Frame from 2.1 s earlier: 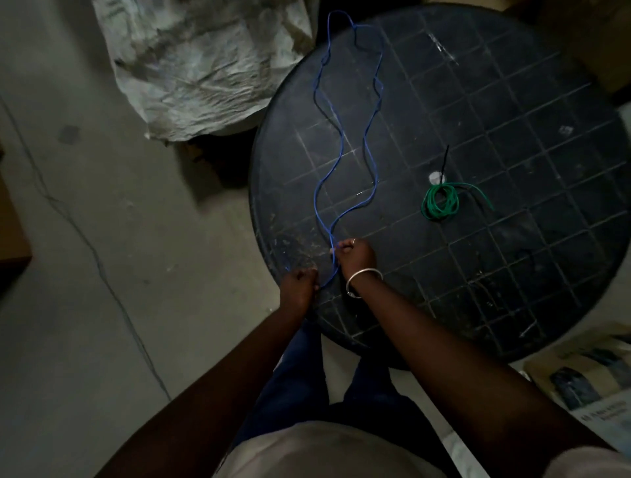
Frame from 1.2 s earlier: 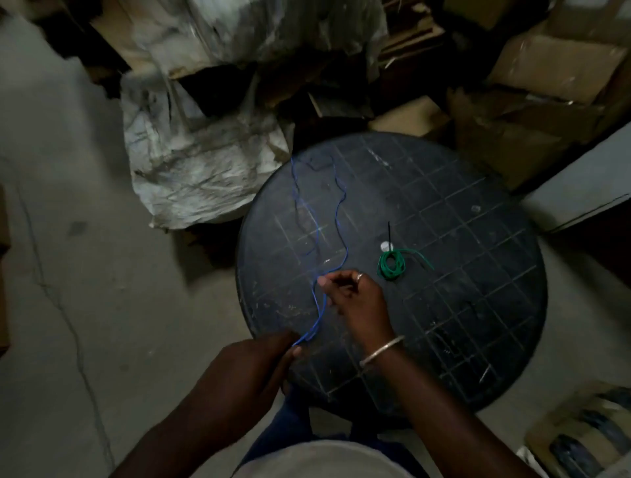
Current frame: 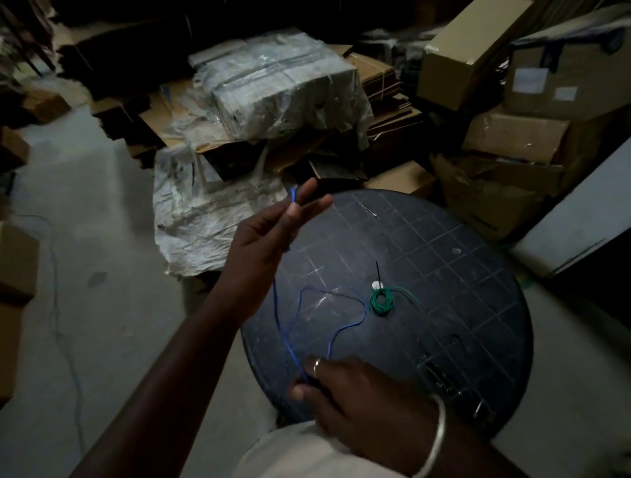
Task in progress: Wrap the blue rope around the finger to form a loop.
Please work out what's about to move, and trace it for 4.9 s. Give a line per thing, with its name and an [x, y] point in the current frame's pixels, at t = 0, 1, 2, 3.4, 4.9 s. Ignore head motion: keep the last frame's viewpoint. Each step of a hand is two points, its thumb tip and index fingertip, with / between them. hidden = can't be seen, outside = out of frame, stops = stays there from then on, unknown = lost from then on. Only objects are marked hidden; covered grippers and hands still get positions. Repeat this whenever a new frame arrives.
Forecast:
blue rope: [301, 330] [304, 335] [298, 341] [305, 304] [313, 283]
left hand: [300, 208]/[319, 189] [294, 262]/[324, 250] [283, 282]/[305, 301] [277, 232]/[299, 232] [330, 269]/[348, 266]
right hand: [295, 383]/[296, 382] [326, 303]/[321, 326] [303, 356]/[295, 384] [316, 376]/[327, 372] [324, 345]/[347, 370]

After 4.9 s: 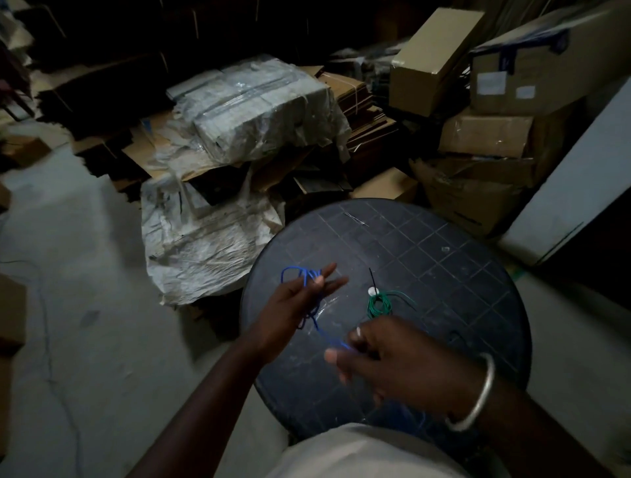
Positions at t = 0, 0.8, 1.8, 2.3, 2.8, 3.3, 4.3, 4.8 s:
blue rope: [309, 294] [321, 290] [331, 320] [300, 287] [315, 311] [295, 298] [312, 315] [307, 304]
left hand: [323, 279]/[340, 274] [319, 262]/[345, 247] [336, 290]/[325, 314] [297, 254]/[309, 265] [316, 300]/[314, 325] [292, 266]/[324, 259] [305, 275]/[307, 304] [318, 289]/[344, 306]
right hand: [324, 352]/[349, 374] [348, 309]/[341, 332] [365, 256]/[370, 279] [330, 344]/[335, 382] [395, 247]/[363, 259] [341, 326]/[342, 348] [361, 293]/[362, 308] [337, 342]/[335, 361]

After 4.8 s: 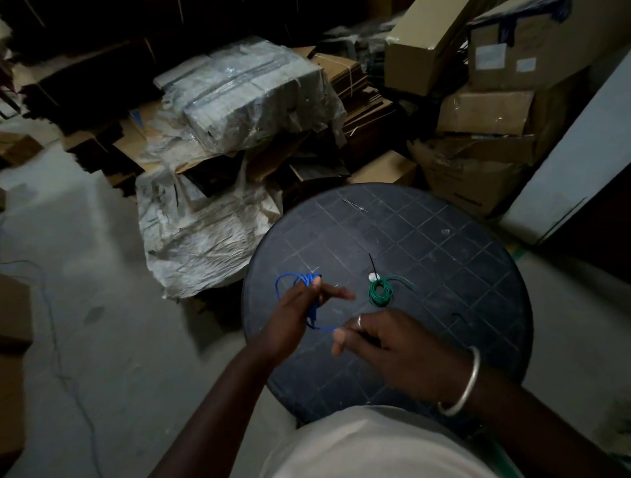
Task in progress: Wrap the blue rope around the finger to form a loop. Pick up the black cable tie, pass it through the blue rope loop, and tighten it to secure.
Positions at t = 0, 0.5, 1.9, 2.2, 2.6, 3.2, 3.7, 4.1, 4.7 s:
blue rope: [306, 294] [326, 308] [363, 318] [367, 322] [363, 322] [403, 329] [411, 323] [398, 315] [392, 313]
black cable tie: [460, 318] [460, 318] [460, 318] [460, 318] [453, 318] [481, 313] [493, 310] [466, 306] [440, 309]
left hand: [317, 278]/[344, 294] [321, 289]/[315, 325] [356, 297]/[343, 311] [358, 303]/[349, 315] [354, 304]/[345, 316] [392, 312]/[390, 323] [399, 302]/[399, 316] [388, 290]/[382, 309] [379, 284]/[376, 310]
right hand: [337, 331]/[336, 350] [376, 269]/[362, 272] [417, 310]/[409, 321] [453, 331]/[464, 331] [456, 331]/[461, 337] [472, 322]/[478, 315] [482, 317]/[496, 309] [454, 311]/[468, 310] [423, 317]/[436, 316]

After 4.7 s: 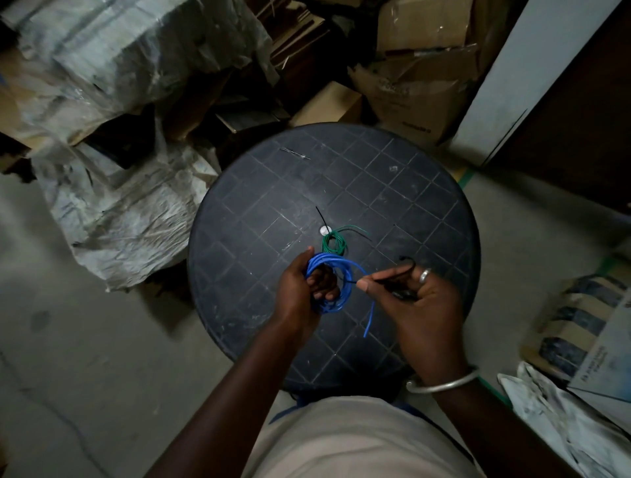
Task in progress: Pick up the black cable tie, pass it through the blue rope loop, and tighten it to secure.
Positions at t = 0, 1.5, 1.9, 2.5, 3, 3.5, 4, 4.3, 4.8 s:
blue rope: [331, 282] [331, 295] [323, 292] [323, 315] [327, 323] [328, 325] [333, 330] [334, 332] [327, 322]
black cable tie: [373, 280] [367, 334] [368, 269] [369, 298] [363, 301] [360, 307] [375, 317] [375, 320] [369, 316]
left hand: [315, 251]/[312, 283] [333, 261]/[359, 254] [323, 247]/[343, 242] [334, 275]/[348, 277] [331, 271]/[347, 287] [335, 276]/[351, 291] [340, 284]/[355, 297] [342, 284]/[357, 296] [331, 277]/[341, 272]
right hand: [360, 285]/[373, 282] [354, 305]/[343, 309] [356, 272]/[366, 267] [382, 248]/[363, 250] [371, 256]/[368, 253] [369, 254]/[361, 243] [361, 262]/[366, 247] [355, 266]/[363, 249] [351, 269]/[358, 254]

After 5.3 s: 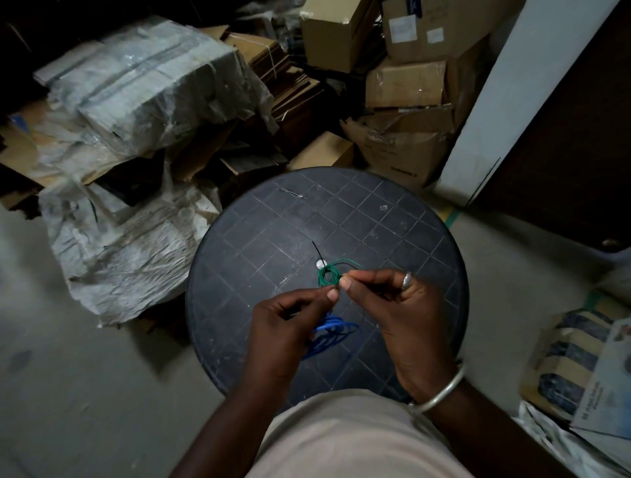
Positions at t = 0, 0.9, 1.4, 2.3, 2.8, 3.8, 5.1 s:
blue rope: [329, 334] [328, 334] [327, 334] [329, 341] [330, 337] [331, 338] [329, 275]
black cable tie: [338, 291] [334, 296] [334, 299] [354, 308] [347, 299] [355, 261] [323, 246]
left hand: [334, 296]/[337, 292] [326, 291]/[331, 288] [323, 285]/[330, 279] [333, 297]/[338, 292] [332, 295]/[338, 293] [338, 301]/[354, 308] [316, 251]/[326, 266]
right hand: [345, 284]/[351, 273] [349, 285]/[345, 273] [346, 289]/[357, 261] [344, 282]/[342, 275] [351, 266]/[347, 264] [379, 194]/[377, 199] [339, 276]/[334, 269]

